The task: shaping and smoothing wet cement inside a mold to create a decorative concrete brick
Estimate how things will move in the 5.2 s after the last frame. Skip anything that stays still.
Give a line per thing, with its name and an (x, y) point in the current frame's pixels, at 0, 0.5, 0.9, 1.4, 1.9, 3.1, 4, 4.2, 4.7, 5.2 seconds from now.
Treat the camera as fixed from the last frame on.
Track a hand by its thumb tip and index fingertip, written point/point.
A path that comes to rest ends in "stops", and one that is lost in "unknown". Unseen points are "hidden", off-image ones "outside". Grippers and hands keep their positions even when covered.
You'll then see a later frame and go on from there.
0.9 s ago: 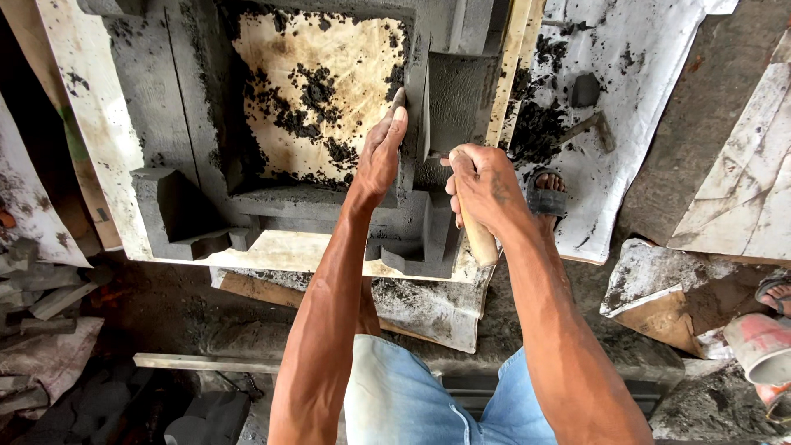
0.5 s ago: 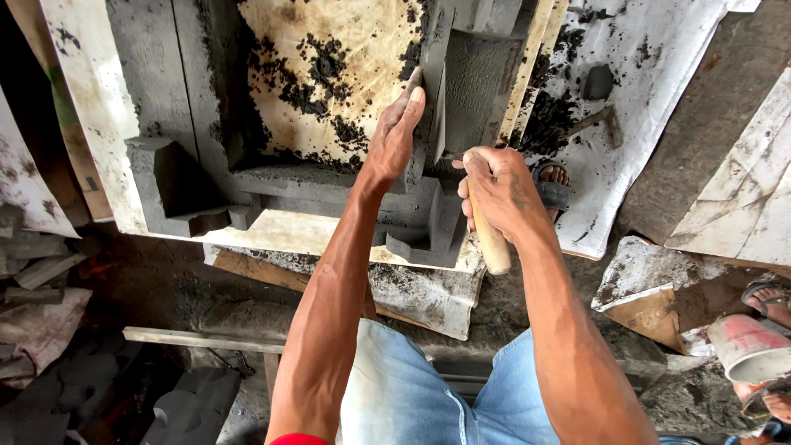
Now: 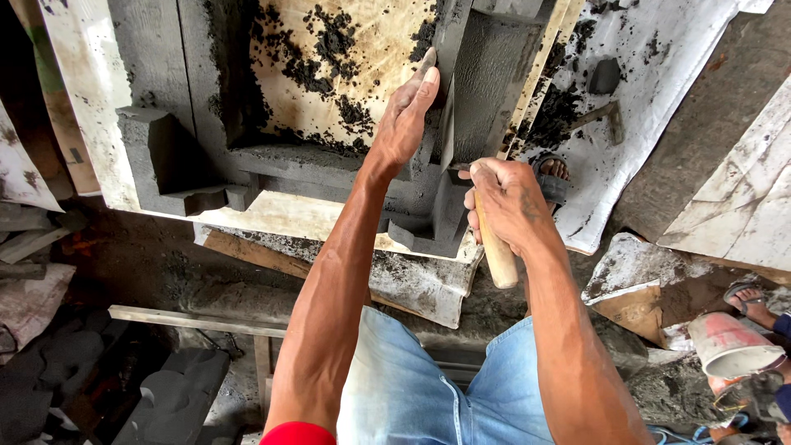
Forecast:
wooden-handled trowel: (472, 188) (470, 211) (470, 225) (472, 231) (634, 218) (571, 94) (542, 146) (544, 149) (540, 157) (541, 157)
left hand: (433, 74)/(446, 101) (432, 77)/(438, 107) (427, 86)/(433, 77) (429, 89)/(442, 77) (450, 101)/(429, 111) (411, 285)/(395, 266) (408, 345)/(403, 334) (410, 346)/(407, 334) (412, 347)/(406, 335) (427, 344)/(416, 333)
right hand: (473, 171)/(460, 179) (465, 192)/(454, 206) (461, 205)/(449, 220) (460, 207)/(447, 225) (650, 241)/(631, 234) (572, 108)/(576, 117) (542, 161)/(554, 162) (542, 162)/(553, 166) (541, 166)/(547, 170) (544, 171)/(559, 179)

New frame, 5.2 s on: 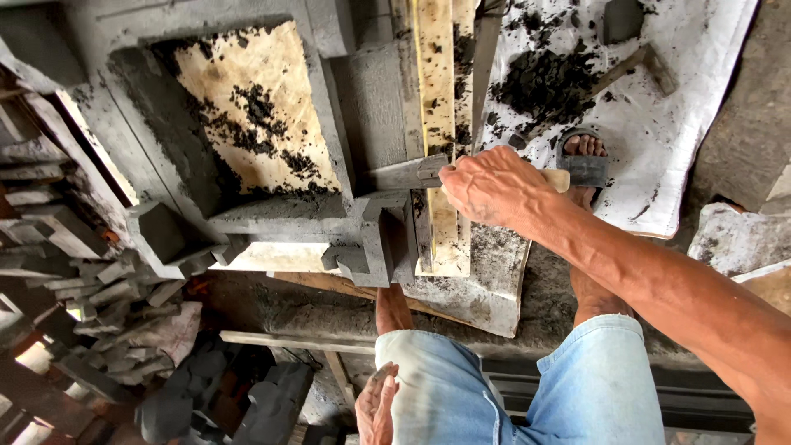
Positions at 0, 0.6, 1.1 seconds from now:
wooden-handled trowel: (451, 173) (706, 91) outside
left hand: (389, 376)/(392, 362) (456, 410)/(439, 400) (561, 417)/(530, 396)
right hand: (461, 187)/(476, 193) (727, 133)/(723, 128) outside

